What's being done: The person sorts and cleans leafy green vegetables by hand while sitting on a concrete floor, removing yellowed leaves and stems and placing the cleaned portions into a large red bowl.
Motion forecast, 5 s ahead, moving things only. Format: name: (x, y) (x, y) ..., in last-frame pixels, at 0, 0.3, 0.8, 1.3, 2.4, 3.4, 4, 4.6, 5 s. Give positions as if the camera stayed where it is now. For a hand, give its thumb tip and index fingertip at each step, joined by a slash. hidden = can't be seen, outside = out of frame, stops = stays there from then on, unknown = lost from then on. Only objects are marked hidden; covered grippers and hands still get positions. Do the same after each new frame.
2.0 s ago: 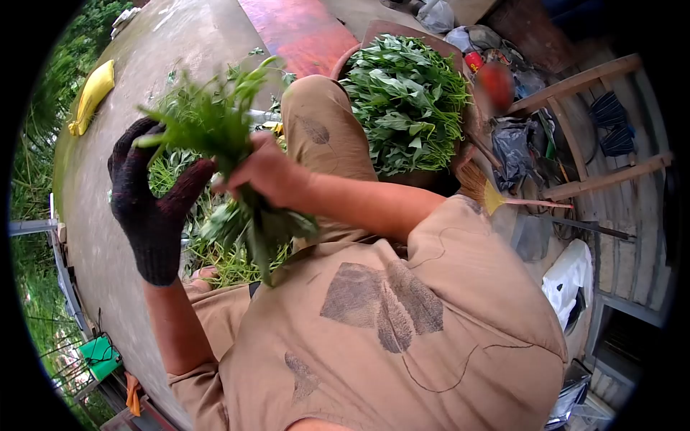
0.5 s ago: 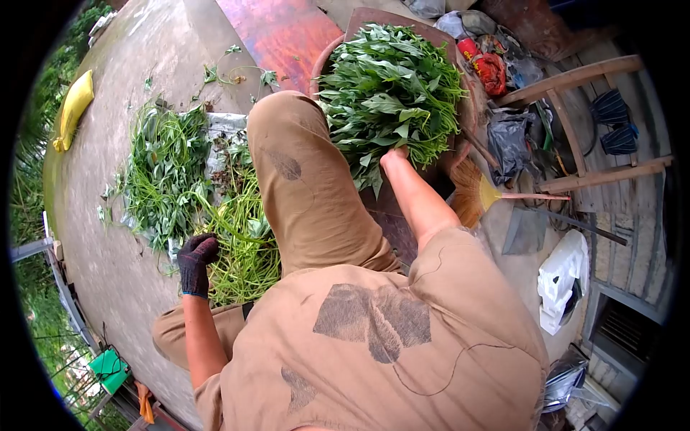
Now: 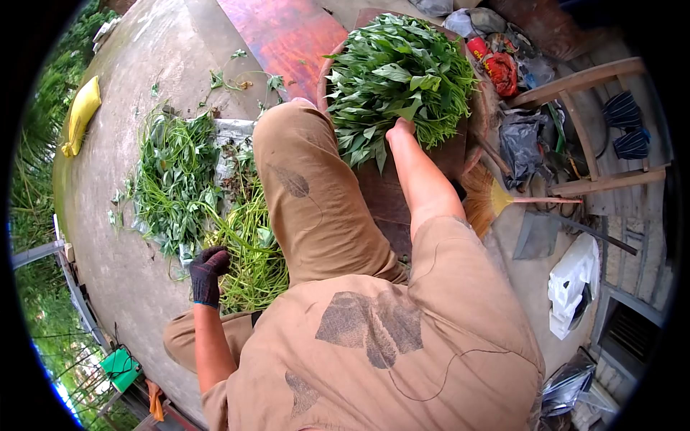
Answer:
thick bunch of trimmed leafy greens: (399, 123) (398, 139) (396, 159) (406, 138) hidden hidden hidden hidden hidden
long green vine with few leaves: hidden hidden hidden hidden (220, 240) (211, 254) (210, 259) (221, 263) (213, 263)
left hand: (221, 253)/(223, 249) (228, 251)/(231, 247) (227, 262)/(230, 259) (232, 265)/(235, 261) (196, 256)/(200, 249) (202, 265)/(209, 259) (208, 271)/(217, 266) (218, 285)/(224, 287) (204, 282)/(211, 286)
right hand: (406, 106)/(401, 110) (396, 126)/(396, 127) (393, 153)/(388, 164) (404, 145)/(408, 138) (220, 234)/(225, 232) (214, 259)/(195, 239) (201, 253)/(188, 245) (220, 256)/(227, 244) (212, 252)/(220, 243)

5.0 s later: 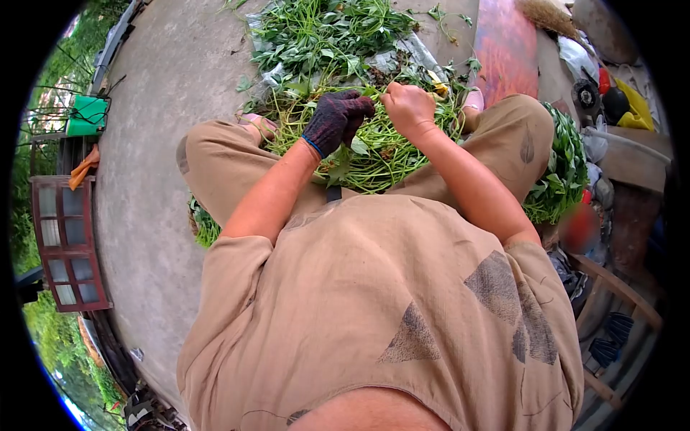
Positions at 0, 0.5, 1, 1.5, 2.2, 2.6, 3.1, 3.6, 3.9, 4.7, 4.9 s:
small bunch of leafy green shoots: (349, 127) (284, 96) (314, 91) (253, 93) (273, 90) (283, 104) (302, 131) (300, 134) (288, 142) (306, 136) (309, 134)
long green vine with few leaves: (384, 101) (400, 158) hidden hidden hidden hidden hidden hidden hidden hidden hidden
long curved bare green stem: hidden hidden hidden (387, 76) (382, 37) (397, 46) (388, 161) hidden hidden hidden hidden
thin leafy green sprig: hidden hidden hidden hidden hidden hidden hidden hidden (453, 120) (461, 56) (458, 46)
left hand: (368, 102)/(366, 112) (246, 69)/(257, 68) (291, 65)/(305, 58) (223, 55)/(247, 55) (285, 65)/(290, 63) (304, 90)/(308, 94) (330, 123)/(328, 129) (322, 140)/(335, 133) (297, 147)/(311, 145) (339, 141)/(341, 136) (335, 148)/(339, 138)
right hand: (386, 95)/(393, 99) (410, 168)/(410, 165) (316, 108)/(318, 111) (378, 80)/(384, 58) (412, 35)/(398, 35) (425, 48)/(417, 41) (400, 174)/(395, 173) (459, 97)/(463, 101) (450, 120)/(451, 123) (465, 64)/(462, 63) (472, 64)/(466, 61)

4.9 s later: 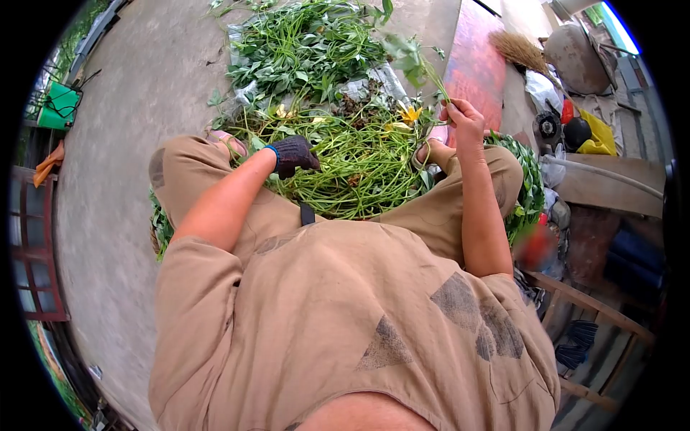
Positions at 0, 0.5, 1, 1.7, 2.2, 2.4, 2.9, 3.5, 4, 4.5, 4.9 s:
small bunch of leafy green shoots: (282, 159) (328, 131) (328, 142) (332, 142) (330, 143) (319, 131) (336, 142) (313, 140) (321, 159) (330, 178) (272, 115)
thin leafy green sprig: (438, 86) (366, 120) (353, 125) (362, 133) (353, 134) (375, 126) (361, 123) (367, 134) (363, 133) hidden hidden
left hand: (308, 175)/(312, 166) (348, 117)/(348, 110) (347, 124)/(349, 121) (347, 122)/(351, 126) (348, 113)/(349, 124) (332, 106)/(328, 113) (352, 116)/(356, 125) (334, 119)/(329, 119) (348, 147)/(341, 151) (356, 185)/(345, 184) (263, 83)/(280, 99)
right hand: (448, 104)/(443, 100) (384, 122)/(381, 113) (353, 132)/(357, 125) (366, 129)/(369, 127) (355, 138)/(355, 135) (378, 118)/(374, 118) (362, 122)/(364, 124) (363, 131)/(365, 135) (365, 143)/(369, 128) (358, 171)/(359, 169) (337, 224)/(337, 223)

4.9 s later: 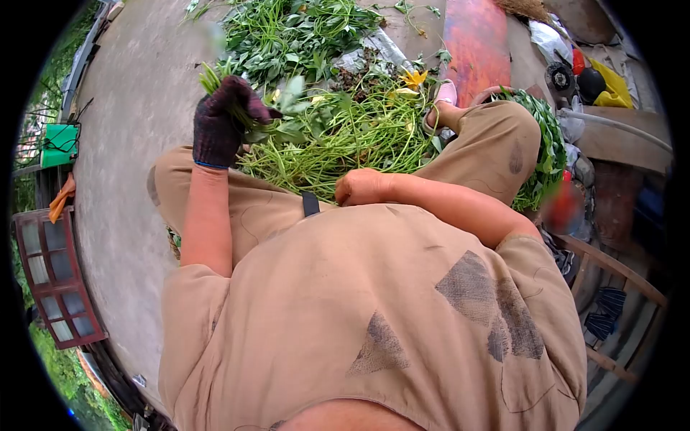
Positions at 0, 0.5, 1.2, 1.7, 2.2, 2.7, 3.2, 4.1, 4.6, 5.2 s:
small bunch of leafy green shoots: (246, 110) (206, 81) (232, 61) (247, 56) (245, 50) (247, 59) (265, 96) (286, 133) (275, 126) (315, 130)
vine with yellowed leaves: hidden (400, 80) (405, 77) (407, 91) (409, 91) (414, 65) (384, 85) (380, 107) (402, 94) (354, 104)
left hand: (228, 81)/(250, 92) (166, 50)/(183, 45) (238, 37)/(246, 46) (258, 42)/(260, 52) (258, 37)/(261, 46) (265, 41)/(262, 53) (286, 79)/(285, 78) (303, 116)/(287, 119) (292, 106)/(283, 117) (334, 114)/(328, 114)
right hand: (345, 208)/(346, 206) (327, 121)/(328, 106) (391, 77)/(395, 82) (408, 105)/(408, 107) (414, 101)/(416, 103) (432, 66)/(423, 65) (401, 121)/(391, 115) (394, 110)/(384, 106) (434, 77)/(426, 67) (360, 94)/(355, 108)

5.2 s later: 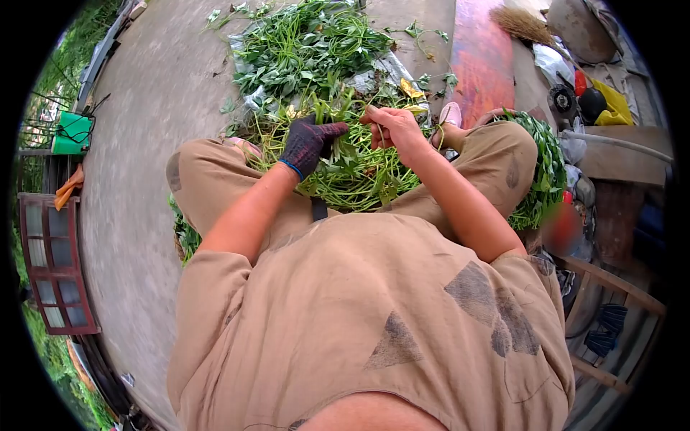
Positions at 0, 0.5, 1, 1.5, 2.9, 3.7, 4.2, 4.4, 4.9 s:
small bunch of leafy green shoots: (328, 140) (327, 140) (328, 144) (325, 149) (309, 149) (314, 154) (310, 144) (315, 148) (319, 148)
vine with yellowed leaves: (364, 119) (385, 129) (391, 144) (380, 147) (363, 139) (341, 139) hidden hidden hidden
left hand: (346, 127)/(340, 127) (345, 122)/(345, 118) (349, 129)/(348, 126) (341, 117)/(352, 130) (324, 113)/(331, 130) (329, 129)/(337, 132) (321, 118)/(328, 118) (330, 129)/(336, 127) (341, 128)/(339, 135)
right hand: (370, 110)/(365, 122) (387, 120)/(389, 128) (390, 141)/(391, 148) (377, 148)/(381, 149) (362, 139)/(365, 142) (340, 137)/(340, 137) (318, 153)/(320, 154) (319, 155)/(319, 158) (344, 112)/(349, 106)

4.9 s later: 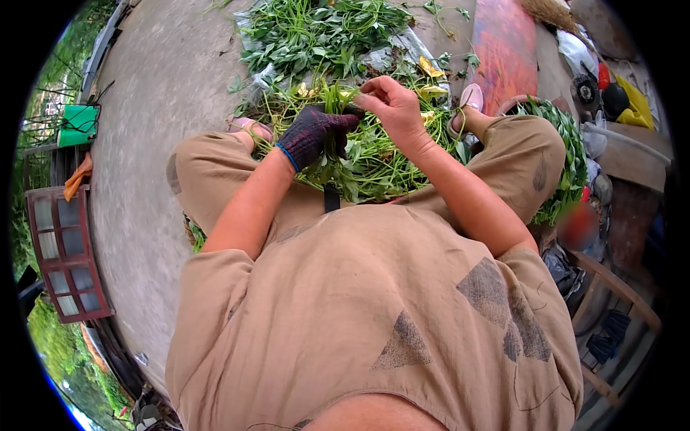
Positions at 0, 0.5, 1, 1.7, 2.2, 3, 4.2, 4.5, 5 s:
small bunch of leafy green shoots: (332, 138) (332, 139) (323, 121) (320, 96) (298, 93) (280, 119) (296, 106) (307, 109) (339, 112)
single green leaf with stalk: hidden hidden hidden hidden hidden hidden (366, 27) (387, 4) (430, 64)
left hand: (356, 117)/(354, 123) (356, 114)/(359, 129) (322, 80)/(332, 101) (301, 53)/(315, 68) (308, 70)/(303, 83) (287, 97)/(289, 98) (305, 84)/(310, 92) (314, 86)/(319, 88) (354, 93)/(352, 87)
right hand: (359, 99)/(365, 91) (368, 89)/(370, 92) (371, 108)/(371, 92) (339, 102)/(339, 107) (377, 79)/(377, 79) (317, 109)/(314, 104) (365, 50)/(365, 47) (375, 36)/(367, 31) (414, 69)/(391, 61)

